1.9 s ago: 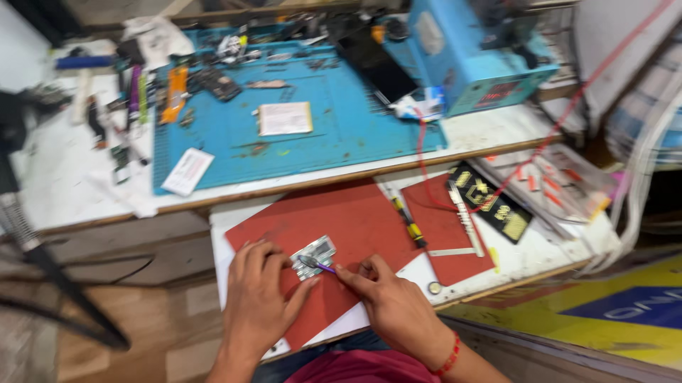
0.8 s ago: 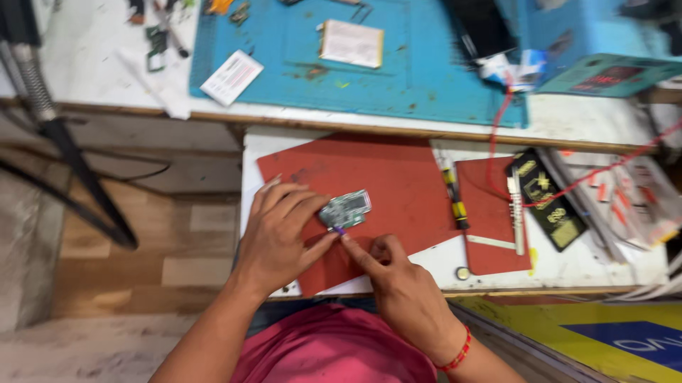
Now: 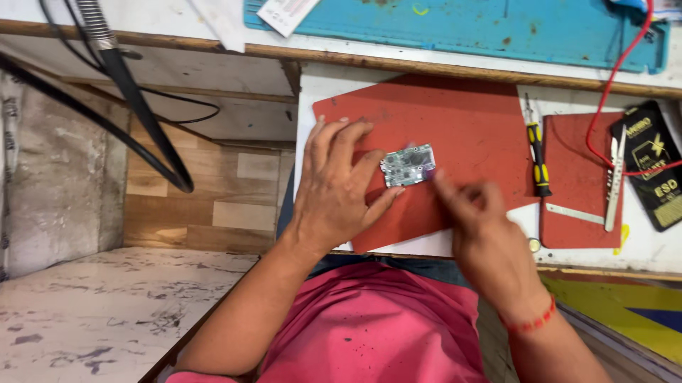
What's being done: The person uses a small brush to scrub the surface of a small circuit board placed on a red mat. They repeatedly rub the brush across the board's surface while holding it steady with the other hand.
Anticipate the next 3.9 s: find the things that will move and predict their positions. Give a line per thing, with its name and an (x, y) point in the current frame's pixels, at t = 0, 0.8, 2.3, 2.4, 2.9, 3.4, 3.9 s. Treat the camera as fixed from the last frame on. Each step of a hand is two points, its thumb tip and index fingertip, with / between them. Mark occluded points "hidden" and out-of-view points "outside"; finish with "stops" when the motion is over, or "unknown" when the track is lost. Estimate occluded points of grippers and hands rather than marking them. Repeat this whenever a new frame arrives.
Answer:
small purple brush: (428, 167) (409, 195) (410, 192) (418, 174) (400, 186) (395, 176) (396, 178)
small green circuit board: (408, 166) (408, 172) (404, 172) (398, 174) (393, 169) (396, 156) (391, 159)
left hand: (396, 193)/(377, 156) (399, 202)/(382, 153) (389, 200)/(377, 164) (384, 197)/(373, 163) (384, 200)/(363, 150) (385, 187)/(365, 151) (379, 186)/(356, 156)
right hand: (462, 225)/(436, 180) (433, 238)/(412, 197) (458, 236)/(429, 198) (464, 226)/(435, 184) (444, 225)/(410, 187) (451, 217)/(408, 181) (455, 211)/(412, 178)

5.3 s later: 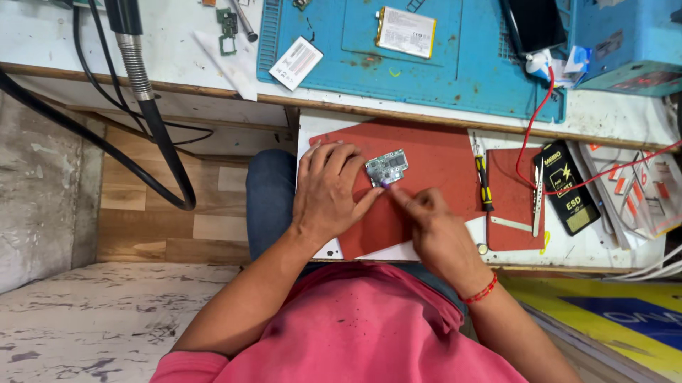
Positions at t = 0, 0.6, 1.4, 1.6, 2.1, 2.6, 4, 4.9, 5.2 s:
small purple brush: (385, 184) (395, 160) (381, 190) (386, 179) (383, 181) (387, 182) (383, 192) (393, 160) (404, 172)
right hand: (419, 218)/(393, 187) (433, 212)/(410, 175) (428, 202)/(397, 172) (432, 207)/(406, 169) (424, 209)/(401, 175) (426, 209)/(403, 175) (431, 223)/(403, 190) (426, 217)/(404, 177) (434, 225)/(407, 188)

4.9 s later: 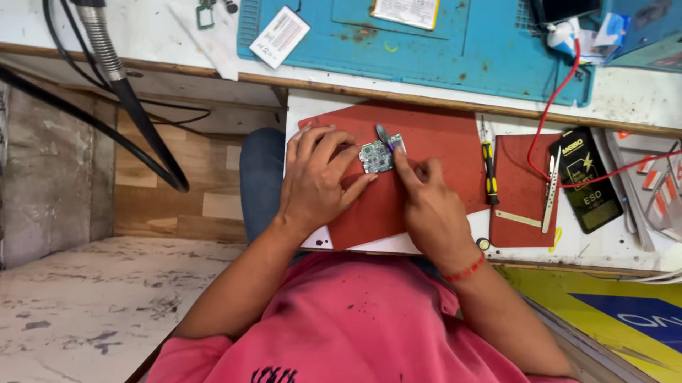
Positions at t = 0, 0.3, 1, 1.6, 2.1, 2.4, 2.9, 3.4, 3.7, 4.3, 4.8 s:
small purple brush: (390, 147) (401, 160) (406, 154) (390, 165) (404, 151) (407, 142) (409, 154) (392, 176) (387, 177) (399, 144) (383, 158)
right hand: (423, 207)/(401, 165) (431, 216)/(403, 176) (433, 201)/(405, 162) (432, 198)/(404, 158) (432, 195)/(409, 154) (432, 194)/(406, 158) (425, 203)/(404, 160) (424, 212)/(394, 174) (423, 210)/(392, 169) (429, 195)/(409, 154) (421, 198)/(391, 159)

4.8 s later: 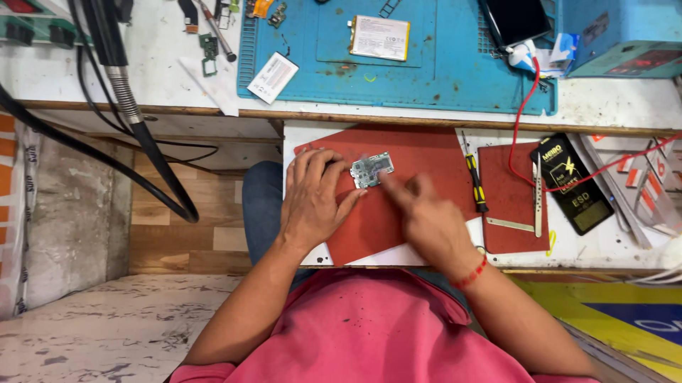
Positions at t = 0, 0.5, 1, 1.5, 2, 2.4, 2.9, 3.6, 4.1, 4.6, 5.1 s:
small purple brush: (376, 173) (370, 180) (381, 178) (385, 172) (390, 166) (374, 188) (377, 177) (373, 186) (374, 185) (377, 179) (377, 175)

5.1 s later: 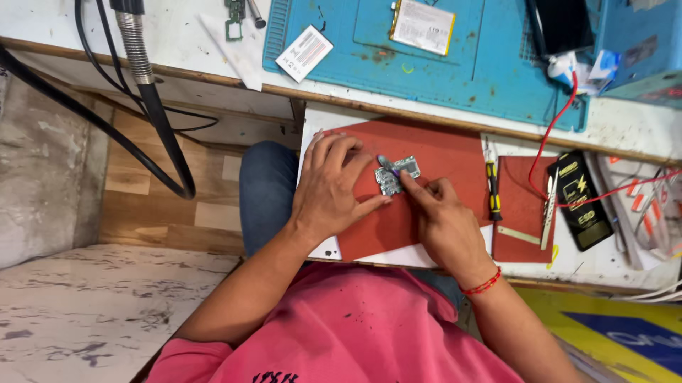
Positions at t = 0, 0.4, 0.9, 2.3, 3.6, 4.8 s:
small purple brush: (394, 170) (395, 189) (393, 188) (413, 158) (411, 147) (409, 157)
small green circuit board: (397, 176) (397, 173) (398, 171) (394, 169) (397, 162) (400, 159)
right hand: (420, 202)/(401, 171) (431, 225)/(400, 187) (427, 220)/(400, 185) (442, 208)/(421, 168) (438, 193)/(419, 158) (439, 198)/(416, 163)

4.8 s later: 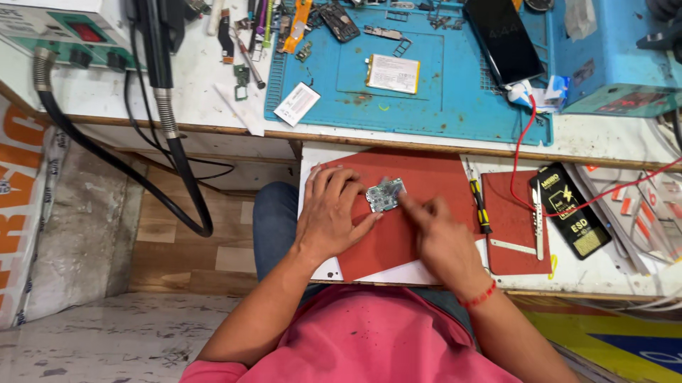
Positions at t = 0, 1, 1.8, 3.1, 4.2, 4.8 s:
small purple brush: (395, 193) (394, 194) (394, 203) (417, 195) (411, 208) (401, 216)
small green circuit board: (386, 195) (384, 195) (386, 199) (402, 203) stops
left hand: (377, 218)/(361, 190) (378, 218)/(363, 187) (380, 220)/(359, 185) (392, 223)/(377, 191) stops
right hand: (425, 227)/(402, 198) (419, 226)/(401, 198) (421, 230)/(404, 205) (433, 228)/(422, 202) (439, 244)/(417, 206) (421, 241)/(407, 214)

